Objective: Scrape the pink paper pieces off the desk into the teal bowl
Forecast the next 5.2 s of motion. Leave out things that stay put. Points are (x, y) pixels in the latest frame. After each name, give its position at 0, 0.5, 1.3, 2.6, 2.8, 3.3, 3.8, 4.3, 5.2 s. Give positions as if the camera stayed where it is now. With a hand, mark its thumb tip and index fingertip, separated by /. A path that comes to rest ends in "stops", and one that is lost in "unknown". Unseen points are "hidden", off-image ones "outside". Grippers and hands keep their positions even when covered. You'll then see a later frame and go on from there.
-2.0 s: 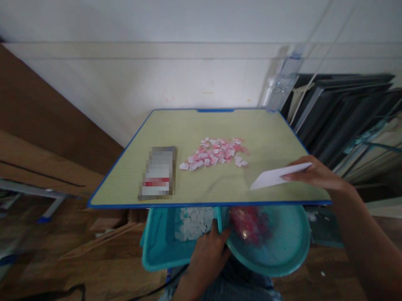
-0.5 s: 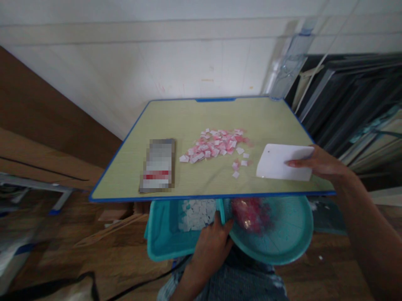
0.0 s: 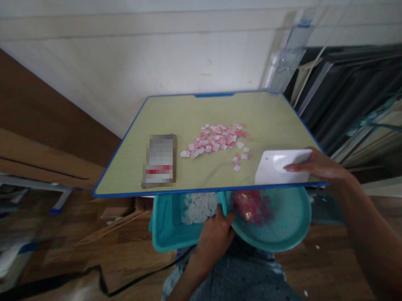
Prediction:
white plastic scraper: (283, 166) hidden hidden hidden (271, 156) (271, 155) (287, 152) (295, 158) (219, 161)
small white paper piece: (237, 168) (237, 168) (237, 168) (237, 168) (237, 168) (246, 176) (258, 164) (262, 169) (195, 188)

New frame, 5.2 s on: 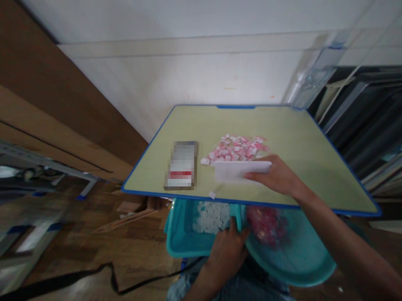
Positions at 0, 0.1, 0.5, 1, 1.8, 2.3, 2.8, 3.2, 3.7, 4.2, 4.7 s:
white plastic scraper: (241, 171) (236, 176) (229, 186) (244, 151) (235, 153) (232, 167) (233, 170) (234, 174) (242, 166) (241, 171) (240, 164)
small white paper piece: hidden hidden hidden hidden (212, 179) (212, 179) (211, 187) (209, 194) hidden hidden hidden
right hand: (245, 175)/(252, 180) (242, 180)/(247, 184) (236, 191)/(242, 194) (249, 155)/(250, 159) (238, 156)/(242, 161) (238, 169)/(244, 174) (237, 173)/(248, 179) (238, 177)/(246, 183) (246, 170)/(256, 175) (242, 172)/(237, 173) (241, 167)/(238, 168)

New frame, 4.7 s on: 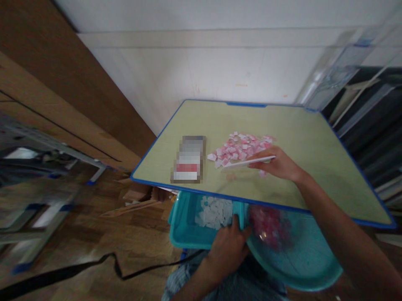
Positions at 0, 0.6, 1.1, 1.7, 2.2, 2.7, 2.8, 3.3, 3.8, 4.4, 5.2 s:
white plastic scraper: (248, 162) (253, 158) (274, 162) (276, 158) (265, 157) (271, 151) (271, 150) (262, 151) (257, 152) (257, 158) (255, 155)
right hand: (249, 165)/(245, 166) (256, 162)/(256, 164) (274, 167)/(269, 170) (279, 162)/(274, 164) (268, 160)/(263, 162) (276, 153)/(276, 158) (275, 153)/(276, 157) (265, 155)/(266, 160) (262, 154)/(265, 159) (261, 160)/(266, 165) (259, 157)/(262, 159)

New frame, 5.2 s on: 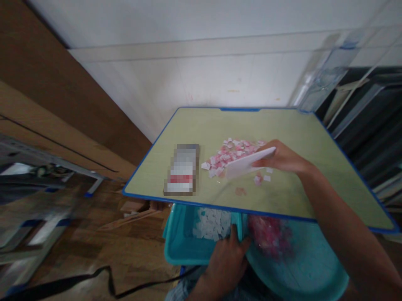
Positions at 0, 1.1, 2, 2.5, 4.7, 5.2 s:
white plastic scraper: (249, 163) (243, 165) (244, 182) (266, 181) (330, 188) (330, 176)
right hand: (253, 165)/(257, 166) (247, 167)/(247, 169) (247, 185)/(242, 187) (270, 184)/(272, 184) (337, 194)/(344, 196) (331, 181)/(343, 186)

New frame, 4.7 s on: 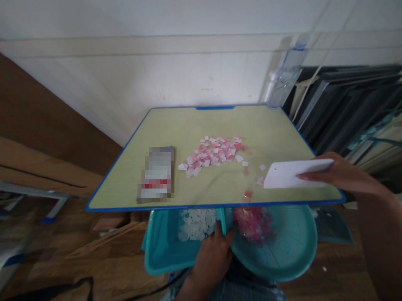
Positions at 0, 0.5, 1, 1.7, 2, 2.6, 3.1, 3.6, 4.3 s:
white plastic scraper: (295, 173) (294, 163) (292, 173) (286, 163) (292, 169) (285, 168) (270, 171) (266, 168) (270, 188)
right hand: (300, 177)/(306, 179) (295, 167)/(304, 170) (296, 178)/(302, 182) (288, 168)/(293, 167) (294, 173)/(303, 176) (286, 172)/(288, 171) (275, 176)/(280, 181) (270, 172)/(274, 177) (274, 189)/(272, 191)

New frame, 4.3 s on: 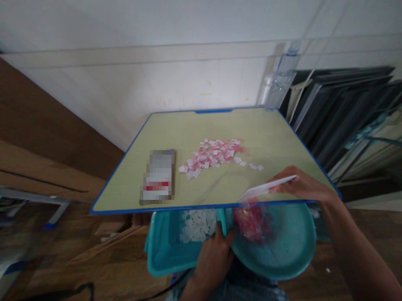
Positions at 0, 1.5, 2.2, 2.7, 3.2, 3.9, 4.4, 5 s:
white plastic scraper: (267, 187) (288, 172) (286, 165) (273, 175) (247, 180) (254, 187) (241, 177) (264, 197)
small white paper piece: hidden hidden (239, 185) (239, 185) (239, 185) (224, 196) (219, 203) (219, 203)
right hand: (270, 188)/(269, 191) (289, 178)/(285, 178) (286, 172)/(287, 172) (272, 180)/(273, 181) (249, 184)/(251, 186) (255, 191)/(255, 193) (240, 182)/(239, 184) (262, 203)/(257, 201)

